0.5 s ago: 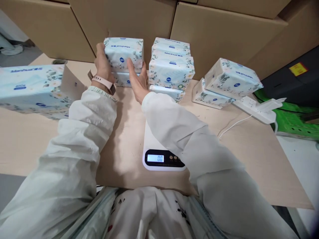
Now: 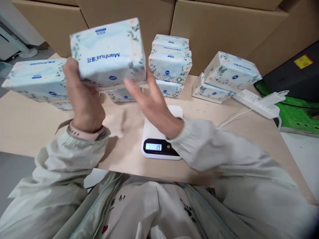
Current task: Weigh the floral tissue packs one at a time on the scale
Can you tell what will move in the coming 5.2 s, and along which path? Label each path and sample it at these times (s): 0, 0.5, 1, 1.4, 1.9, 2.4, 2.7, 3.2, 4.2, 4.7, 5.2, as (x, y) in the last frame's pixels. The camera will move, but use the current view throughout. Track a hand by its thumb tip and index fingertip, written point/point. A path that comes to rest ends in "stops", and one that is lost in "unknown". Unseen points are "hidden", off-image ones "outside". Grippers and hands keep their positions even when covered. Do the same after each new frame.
floral tissue pack: (109, 54) (167, 116) (168, 113) (168, 113) (168, 113) (168, 113) (168, 113) (168, 113) (221, 101) (217, 102) (217, 102)
floral tissue pack: (122, 95) (122, 95) (122, 95) (122, 95) (122, 95) (122, 95) (122, 95) (122, 95) (122, 95) (122, 95) (133, 85)
left hand: (77, 48)/(103, 65) (143, 115)/(159, 109) (120, 105)/(126, 92) (122, 106)/(129, 95) (120, 107)/(132, 99) (117, 105)/(130, 112) (115, 106)/(129, 114) (115, 104)/(126, 116) (211, 101)/(212, 106) (102, 80)/(100, 70) (99, 90)/(121, 92)
right hand: (124, 79)/(140, 61) (183, 139)/(176, 123) (211, 126)/(206, 112) (213, 128)/(209, 114) (213, 128)/(205, 116) (212, 129)/(205, 116) (218, 130)/(206, 120) (216, 129)/(204, 121) (221, 108)/(232, 101) (170, 93)/(162, 99) (164, 103)/(159, 90)

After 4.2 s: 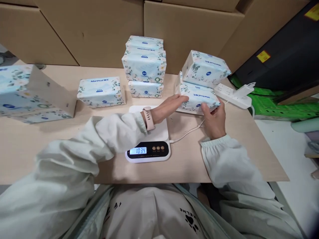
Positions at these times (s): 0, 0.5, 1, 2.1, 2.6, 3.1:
floral tissue pack: (198, 97) (186, 100) stops
floral tissue pack: (101, 92) (101, 92) (103, 90) (149, 112) stops
left hand: (188, 98)/(190, 103) (72, 88)/(67, 76) (58, 98)/(89, 99) (89, 119)/(110, 104) (90, 119)/(109, 107) (95, 117)/(111, 108)
right hand: (200, 104)/(209, 96) (142, 95)/(139, 101) (135, 106)/(133, 92) (191, 130)/(178, 117) (191, 131)/(177, 131) (191, 130)/(176, 131)

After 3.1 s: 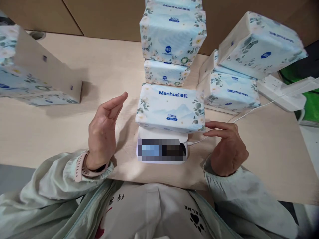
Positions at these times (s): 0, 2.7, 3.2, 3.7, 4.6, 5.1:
floral tissue pack: (24, 61) hidden (164, 109) stops

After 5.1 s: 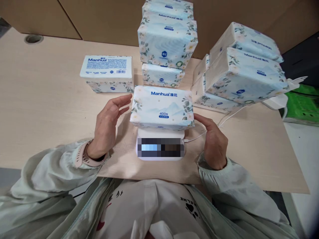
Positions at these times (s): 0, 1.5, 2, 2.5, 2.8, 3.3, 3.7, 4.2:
floral tissue pack: (162, 108) (302, 12) (284, 24) stops
floral tissue pack: (108, 74) (108, 74) (137, 90) (165, 105) (168, 111) stops
left hand: (115, 103)/(128, 96) outside/(243, 46) (9, 42)/(74, 68) (110, 116)/(146, 95) (122, 119)/(133, 93) (113, 114)/(129, 95) (113, 113)/(129, 96) (117, 115)/(130, 97)

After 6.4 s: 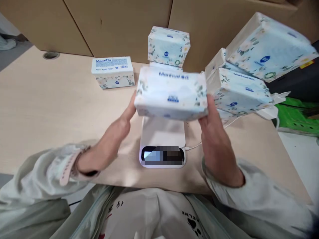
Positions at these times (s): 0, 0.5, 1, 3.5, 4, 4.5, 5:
floral tissue pack: (171, 93) (115, 42) stops
floral tissue pack: (165, 66) (165, 66) (165, 66) (163, 82) (163, 114) (114, 80) (114, 80)
left hand: (132, 117)/(149, 89) (125, 133)/(135, 110) (125, 130)/(136, 110) (143, 68)/(158, 78) (116, 123)/(134, 111) (110, 115)/(131, 109) (105, 114)/(131, 108)
right hand: (200, 122)/(209, 88) (212, 136)/(205, 119) (210, 136)/(199, 120) (179, 83)/(176, 76) (195, 140)/(193, 119) (211, 134)/(201, 119) (217, 134)/(201, 121)

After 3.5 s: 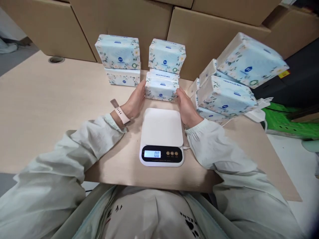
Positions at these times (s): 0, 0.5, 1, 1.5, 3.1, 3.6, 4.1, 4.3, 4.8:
floral tissue pack: (162, 87) (163, 115) (117, 84) stops
floral tissue pack: (167, 56) (167, 56) (167, 56) (167, 56) (167, 56) (168, 55) (171, 82) (166, 111) (166, 112)
left hand: (145, 73)/(158, 83) (120, 121)/(137, 111) (115, 113)/(134, 109) (110, 112)/(134, 109) (113, 65)/(103, 48) (159, 38)/(159, 42) (142, 89)/(153, 76) (139, 125)/(145, 106) (128, 118)/(135, 107)
right hand: (177, 87)/(174, 82) (192, 138)/(190, 119) (206, 133)/(197, 120) (211, 133)/(197, 121) (173, 54)/(164, 59) unknown

